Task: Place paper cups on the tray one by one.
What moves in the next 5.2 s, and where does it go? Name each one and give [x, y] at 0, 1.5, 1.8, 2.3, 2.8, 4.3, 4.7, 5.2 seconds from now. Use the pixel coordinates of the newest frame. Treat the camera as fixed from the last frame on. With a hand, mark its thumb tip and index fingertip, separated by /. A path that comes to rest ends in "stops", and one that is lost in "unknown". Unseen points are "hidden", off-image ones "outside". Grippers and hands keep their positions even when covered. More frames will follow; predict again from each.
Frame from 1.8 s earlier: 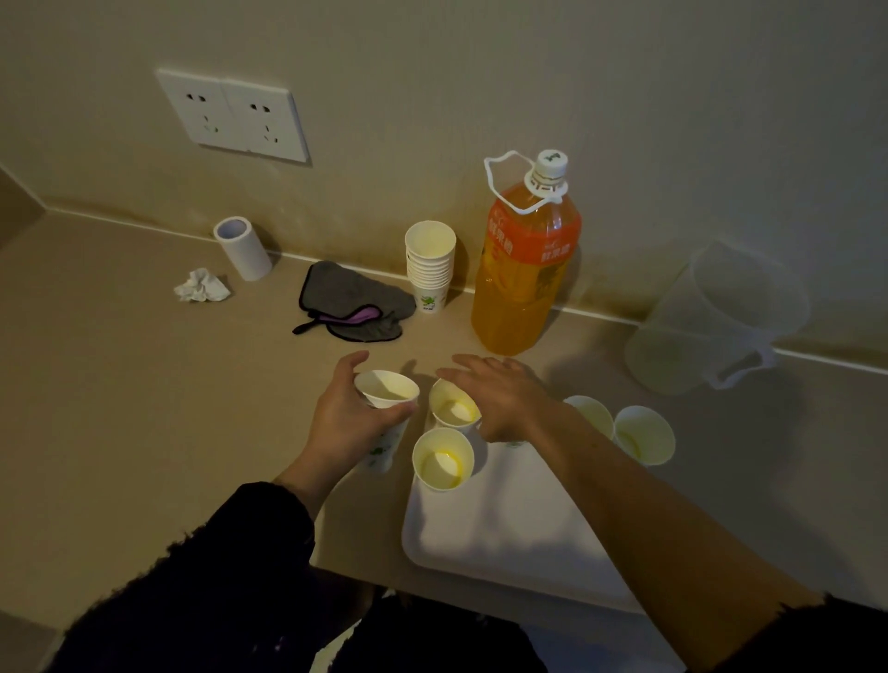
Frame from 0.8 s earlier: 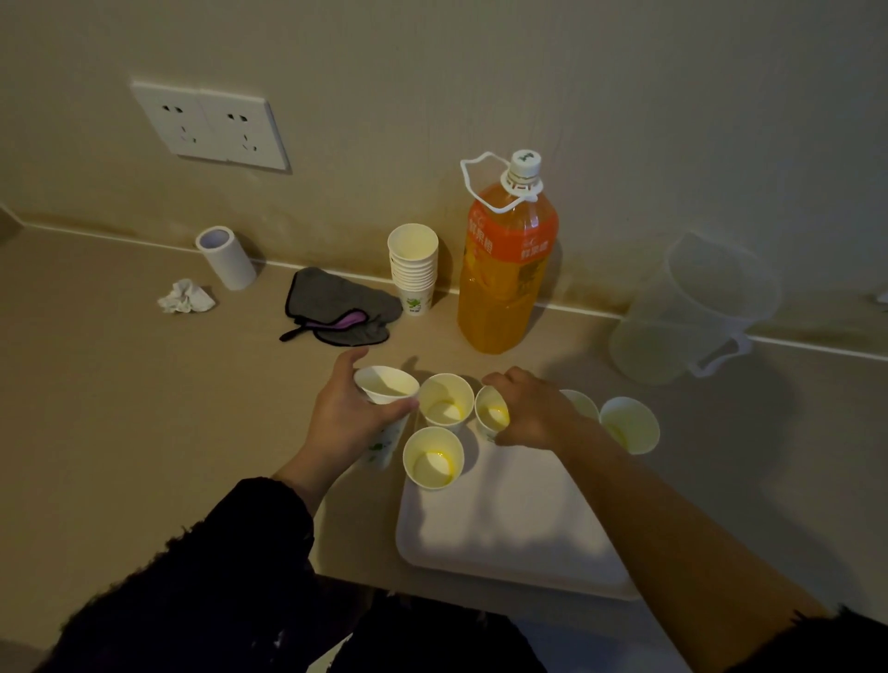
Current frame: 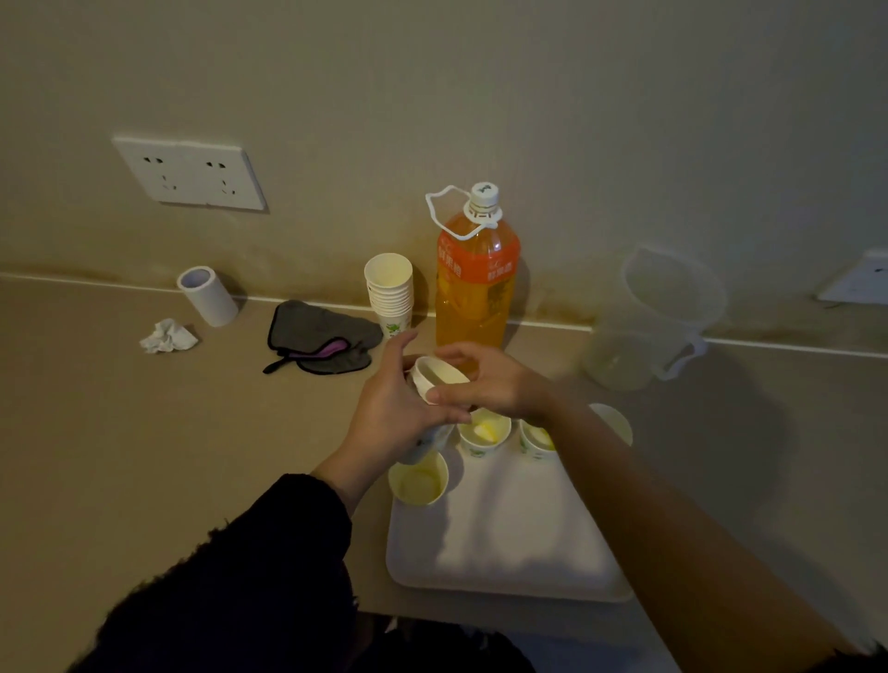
white paper cup: [440, 379] [483, 489] [476, 485] [479, 487] stops
white paper cup: hidden hidden hidden hidden [464, 407] [545, 495] [541, 494] [553, 495]
white paper cup: [430, 407] [407, 395] [397, 400] [404, 396] [446, 416] [473, 409] [473, 413] [511, 414]
left hand: [473, 419]/[417, 325] [438, 401]/[388, 350] [428, 408]/[380, 360] [433, 408]/[386, 358] [481, 449]/[465, 380] [502, 427]/[459, 358] [502, 435]/[462, 362] [541, 458]/[499, 352]
right hand: [423, 397]/[433, 352] [503, 533]/[481, 459] [496, 529]/[471, 455] [490, 540]/[469, 455] [442, 421]/[458, 359] [550, 558]/[532, 469] [547, 564]/[528, 471] [517, 413]/[539, 370]

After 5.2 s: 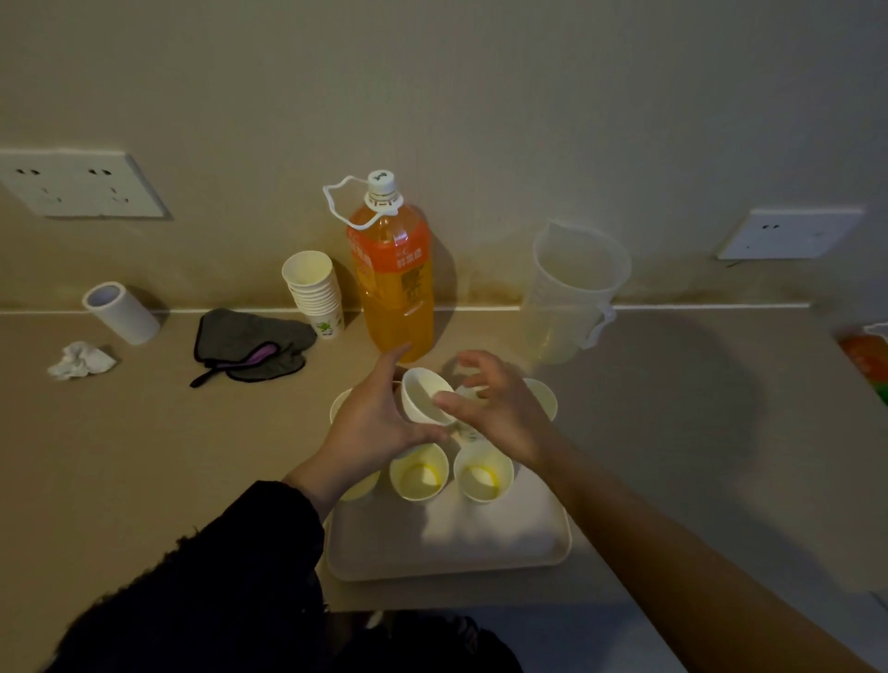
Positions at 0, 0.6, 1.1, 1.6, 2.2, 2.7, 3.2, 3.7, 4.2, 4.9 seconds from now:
white paper cup: [426, 397] [541, 354] [564, 464] [538, 462] [539, 454] [529, 464] stops
left hand: [456, 436]/[411, 337] [444, 409]/[405, 330] [450, 406]/[416, 343] [425, 407]/[393, 349] [425, 401]/[398, 347] [387, 385]/[358, 342] [357, 382]/[328, 343] [361, 379]/[334, 340] [325, 358]/[299, 327] [272, 358]/[251, 332]
right hand: [429, 396]/[455, 351] [537, 351]/[578, 313] [546, 475]/[571, 409] [520, 488]/[540, 412] [517, 475]/[549, 408] [460, 417]/[466, 362] [465, 426]/[453, 377] [450, 419]/[456, 363] [314, 342]/[322, 304] [282, 296]/[335, 261]

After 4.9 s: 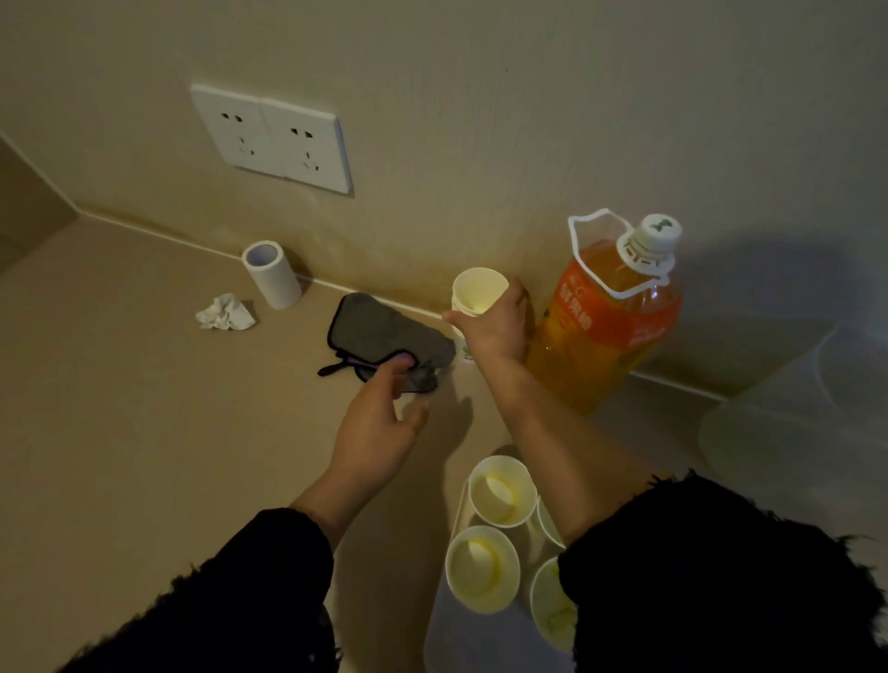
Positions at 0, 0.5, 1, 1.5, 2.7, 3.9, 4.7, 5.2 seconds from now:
stack of paper cups: [477, 305] [464, 320] [470, 375] [544, 494] [481, 476] [484, 467] [518, 479] [500, 458]
white paper cup: hidden hidden hidden hidden hidden hidden [683, 532] outside
left hand: [426, 398]/[408, 356] [436, 408]/[411, 360] [507, 452]/[447, 331] [560, 576]/[565, 459] [523, 538]/[471, 428] [525, 536]/[477, 415] [545, 546]/[524, 425] [535, 518]/[492, 405]
right hand: [442, 311]/[509, 282] [440, 339]/[492, 287] [425, 413]/[482, 329] [531, 534]/[557, 423] outside/[504, 625] [553, 588]/[560, 532] [677, 554]/[709, 434] outside

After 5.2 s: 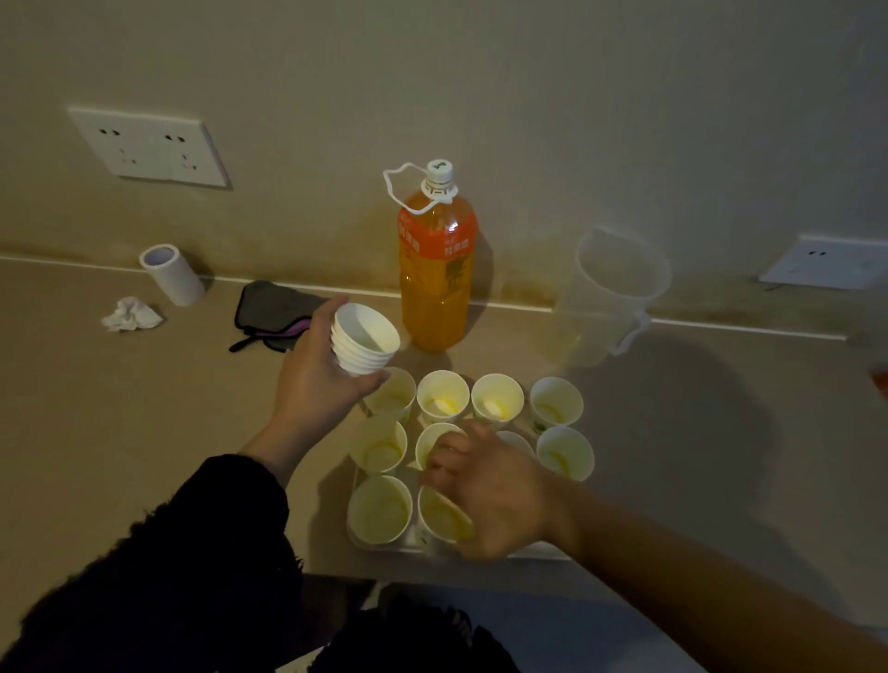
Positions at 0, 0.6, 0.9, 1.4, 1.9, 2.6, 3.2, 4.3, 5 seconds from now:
stack of paper cups: [362, 340] [359, 349] [361, 348] [362, 348] [425, 370] [441, 393] [430, 344] [440, 350] [444, 348]
white paper cup: hidden hidden hidden hidden hidden [472, 375] [512, 479] [514, 523] [517, 522]
left hand: [391, 372]/[346, 301] [386, 381]/[341, 305] [387, 382]/[346, 304] [386, 382]/[346, 305] [447, 413]/[417, 324] [464, 432]/[461, 348] [455, 375]/[419, 309] [463, 382]/[430, 312] [466, 380]/[435, 310]
right hand: [445, 546]/[432, 484] [468, 558]/[426, 480] [468, 548]/[423, 477] [471, 557]/[422, 485] [421, 382]/[452, 313] [457, 392]/[467, 334] [501, 506]/[490, 441] [513, 563]/[488, 486] [516, 555]/[494, 490]

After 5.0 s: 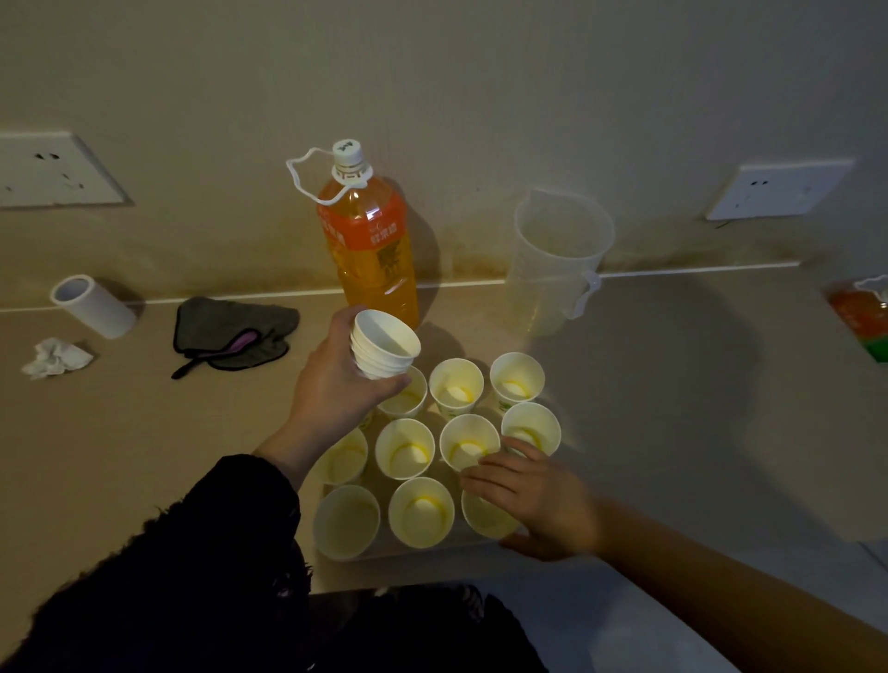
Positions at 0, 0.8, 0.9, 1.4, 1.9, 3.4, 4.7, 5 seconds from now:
stack of paper cups: [383, 346] [370, 343] [364, 343] [352, 348] [362, 348] [414, 366] [429, 359] [431, 363]
white paper cup: hidden hidden hidden hidden hidden hidden [577, 461] [566, 482]
left hand: [411, 376]/[368, 306] [401, 371]/[353, 302] [396, 371]/[347, 301] [385, 378]/[336, 307] [393, 377]/[344, 305] [438, 411]/[410, 329] [455, 397]/[422, 320] [456, 399]/[423, 324]
right hand: [493, 543]/[461, 481] [449, 451]/[472, 400] [449, 455]/[473, 402] [446, 459]/[468, 407] [473, 416]/[487, 405] [482, 373]/[499, 374] [563, 437]/[585, 413] [556, 499]/[581, 431]

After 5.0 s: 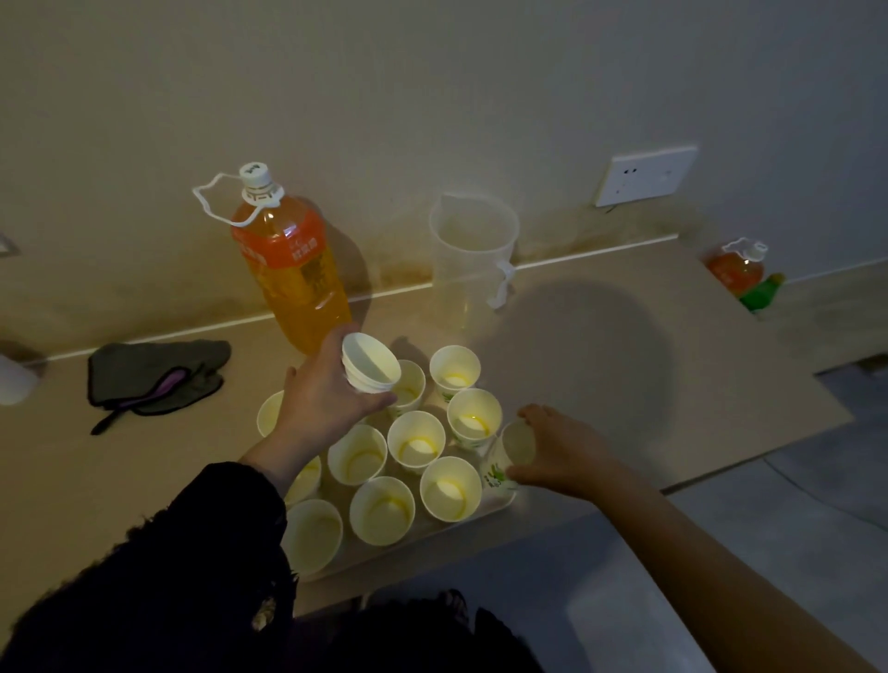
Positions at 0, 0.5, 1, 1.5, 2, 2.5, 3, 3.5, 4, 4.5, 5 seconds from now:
stack of paper cups: [369, 364] [362, 362] [363, 359] [344, 355] [298, 360] [265, 371] [264, 373] [282, 366] stops
white paper cup: [511, 452] [496, 454] [489, 459] stops
left hand: [398, 394]/[356, 328] [393, 393]/[350, 329] [391, 388]/[349, 328] [376, 383]/[331, 322] [334, 382]/[281, 327] [302, 394]/[245, 340] [303, 395]/[243, 341] [320, 390]/[264, 333] stops
right hand: [504, 469]/[518, 405] [491, 487]/[504, 426] [484, 500]/[491, 421] [429, 492]/[456, 422] [402, 445]/[427, 406] [402, 457]/[410, 409] [397, 461]/[410, 411] [415, 501]/[438, 437] [427, 513]/[436, 453] [416, 521]/[433, 444] [448, 419]/[475, 382]

